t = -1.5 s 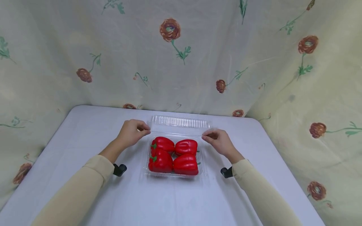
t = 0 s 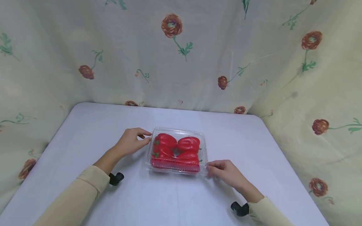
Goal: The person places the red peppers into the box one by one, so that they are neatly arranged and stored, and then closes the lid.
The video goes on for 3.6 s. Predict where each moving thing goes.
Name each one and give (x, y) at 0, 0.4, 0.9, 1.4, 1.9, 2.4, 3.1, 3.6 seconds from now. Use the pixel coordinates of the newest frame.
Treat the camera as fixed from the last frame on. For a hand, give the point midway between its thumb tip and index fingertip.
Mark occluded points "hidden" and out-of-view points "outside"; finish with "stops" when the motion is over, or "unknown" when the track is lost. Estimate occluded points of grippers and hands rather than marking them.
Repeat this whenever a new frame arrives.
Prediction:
left hand: (158, 135) (157, 137) (155, 148) (153, 155) stops
right hand: (209, 163) (209, 168) (209, 169) stops

